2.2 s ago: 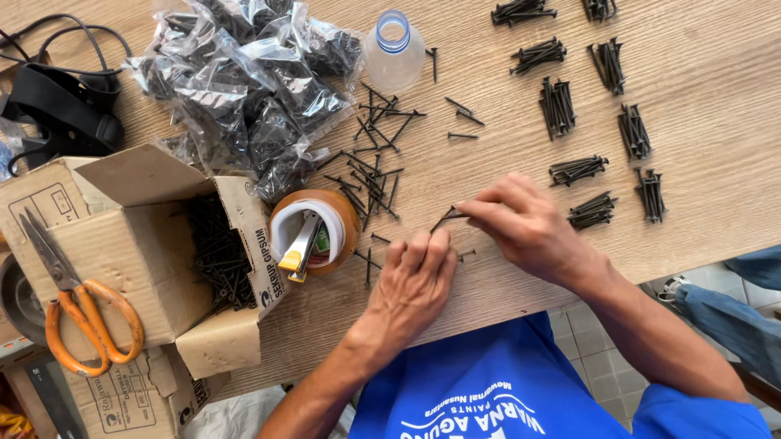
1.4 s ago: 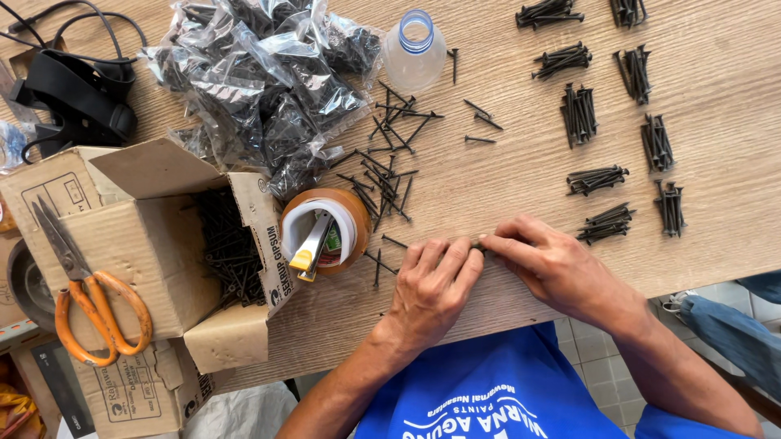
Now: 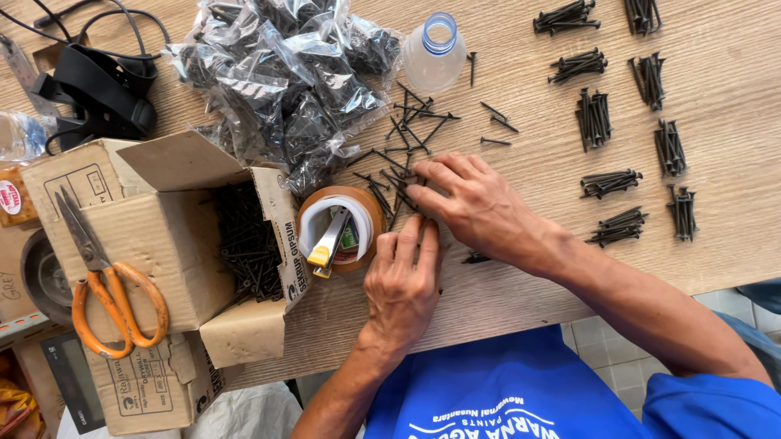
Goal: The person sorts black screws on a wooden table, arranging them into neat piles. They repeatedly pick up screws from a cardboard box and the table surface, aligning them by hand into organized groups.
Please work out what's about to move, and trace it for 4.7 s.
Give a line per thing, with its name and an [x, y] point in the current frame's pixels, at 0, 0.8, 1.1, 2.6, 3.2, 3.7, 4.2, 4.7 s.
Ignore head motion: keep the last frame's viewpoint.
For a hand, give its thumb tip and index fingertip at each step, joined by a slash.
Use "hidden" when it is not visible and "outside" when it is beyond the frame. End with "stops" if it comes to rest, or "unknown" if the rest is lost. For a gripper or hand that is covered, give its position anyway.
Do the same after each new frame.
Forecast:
bundle of black screws: [478, 257] [478, 257] [478, 257] [478, 257] [478, 257] [478, 257] [490, 250] [525, 277]
left hand: [443, 239]/[431, 225] [460, 225]/[445, 206] [451, 202]/[453, 187] [467, 228]/[469, 205] [470, 230]/[463, 227] [469, 236]/[462, 226] [478, 265]/[474, 235] [509, 282]/[515, 271]
right hand: [427, 195]/[409, 191] [488, 188]/[477, 177] [500, 190]/[491, 174] [481, 225]/[477, 220] [471, 182]/[480, 188] [483, 238]/[476, 226] [492, 255]/[488, 236] [541, 287]/[522, 269]

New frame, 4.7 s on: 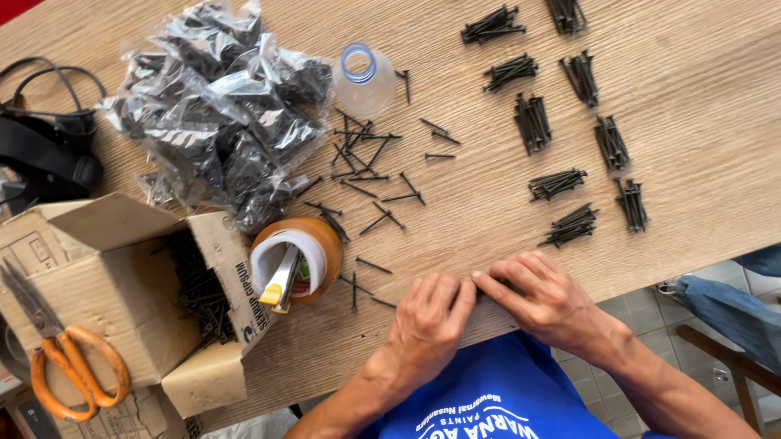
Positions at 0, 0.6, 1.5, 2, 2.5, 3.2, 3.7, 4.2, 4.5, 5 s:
bundle of black screws: [478, 285] [531, 155] outside outside outside outside outside hidden hidden hidden
left hand: [465, 292]/[471, 280] [714, 224]/[709, 215] outside outside [561, 21]/outside [387, 241]/[379, 229] [381, 264]/[383, 250] [388, 267]/[394, 262] [387, 270]/[395, 267] [385, 275]/[392, 275]
right hand: [498, 293]/[479, 276] [719, 218]/[709, 203] outside outside outside [383, 193]/[350, 168] [418, 244]/[403, 242] [433, 244]/[429, 242] [427, 277]/[424, 245] [446, 263]/[447, 260]

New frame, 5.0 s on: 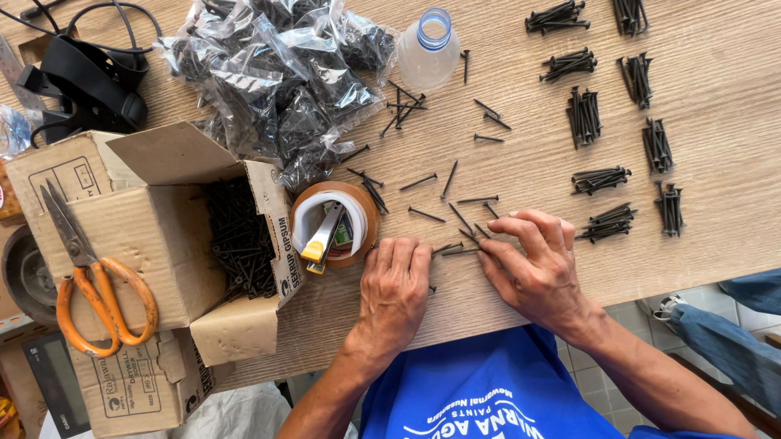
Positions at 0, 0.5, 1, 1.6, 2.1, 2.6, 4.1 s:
bundle of black screws: hidden hidden hidden [458, 272] [466, 273] [472, 274] [479, 281]
left hand: [420, 253]/[427, 254] [432, 250]/[438, 247] [439, 245]/[446, 246] [443, 253]/[453, 251] [460, 269]/[462, 266] [464, 277]/[467, 272] [468, 285]/[472, 285]
right hand: [482, 249]/[484, 245] [489, 264]/[489, 260] [481, 276]/[477, 264] [471, 283]/[462, 274] [464, 234]/[461, 231] [486, 271]/[475, 276] [480, 198]/[461, 198]

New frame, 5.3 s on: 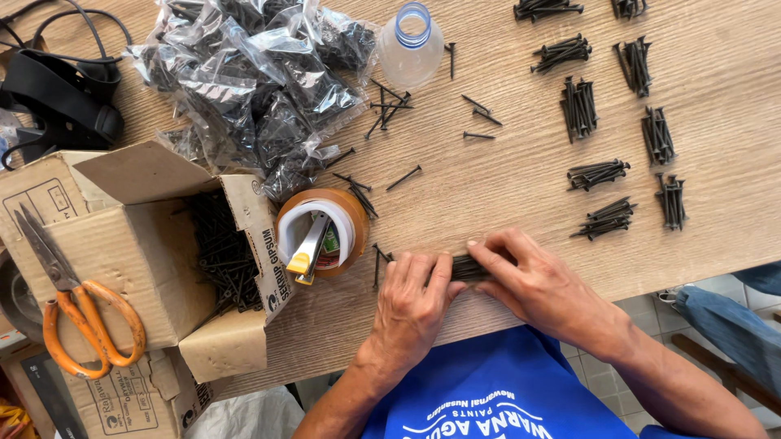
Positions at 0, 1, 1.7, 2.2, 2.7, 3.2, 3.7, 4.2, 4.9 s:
bundle of black screws: [467, 266] hidden [694, 6] stops
left hand: [467, 283]/[448, 258] [668, 283]/[668, 271] [679, 31]/[679, 0] [674, 29]/[676, 5] [650, 87]/[635, 69] [409, 286]/[397, 264] [414, 285]/[407, 264] [435, 271]/[424, 247] [434, 256]/[431, 245]
right hand: [479, 285]/[472, 246] [695, 274]/[673, 255] [684, 9]/outside [684, 24]/outside [682, 28]/outside [437, 156]/[394, 142] [452, 215]/[415, 204] [465, 240]/[462, 234] [472, 243]/[457, 241]

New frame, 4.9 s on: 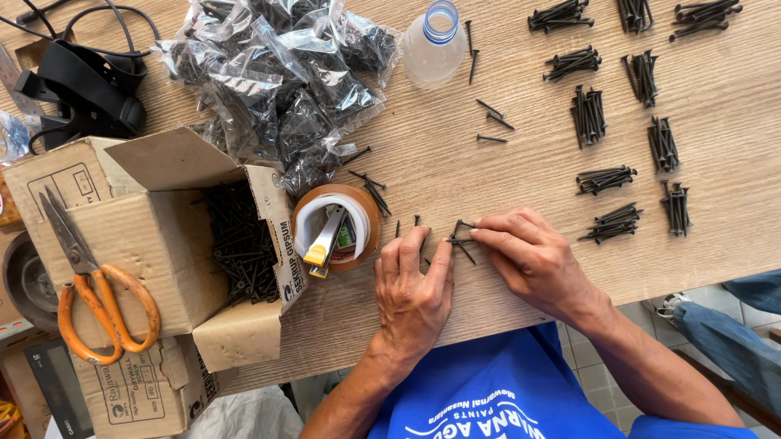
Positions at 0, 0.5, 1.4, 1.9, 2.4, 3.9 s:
bundle of black screws: hidden hidden [488, 227] [490, 224] [472, 197] [472, 247]
left hand: [449, 253]/[447, 242] [469, 269]/[465, 251] [475, 261]/[480, 251] [440, 266]/[437, 249] [482, 291]/[461, 252] [469, 260]/[468, 244]
right hand: [487, 242]/[472, 239] [490, 251]/[485, 232] [493, 234]/[486, 225] [500, 230]/[496, 224] [479, 205]/[473, 192] [475, 257]/[474, 244]

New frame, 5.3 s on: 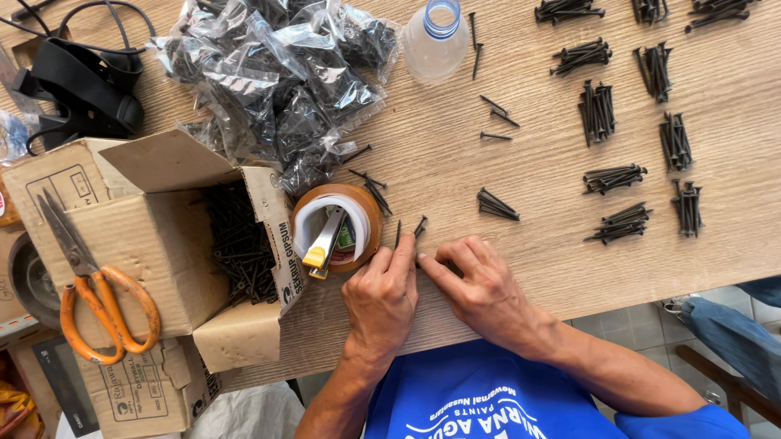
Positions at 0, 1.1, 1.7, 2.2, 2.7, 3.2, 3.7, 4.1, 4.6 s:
bundle of black screws: [497, 205] [497, 205] [497, 204] [497, 204] [475, 238] [492, 263] [568, 195] [633, 138] [720, 61]
left hand: [411, 253]/[414, 234] [435, 268]/[436, 261] [437, 270]/[442, 265] [450, 262]/[456, 254] [464, 252]/[453, 217] [473, 269]/[480, 259] [625, 295]/[632, 280] [768, 190]/[762, 176] [680, 77]/[683, 60]
right hand: [434, 268]/[424, 261] [403, 172]/[407, 180] [444, 214]/[448, 223] [501, 212]/[498, 194] [473, 255]/[474, 223] [498, 270]/[483, 255] [654, 289]/[641, 270] outside/[777, 176] [714, 67]/[705, 51]

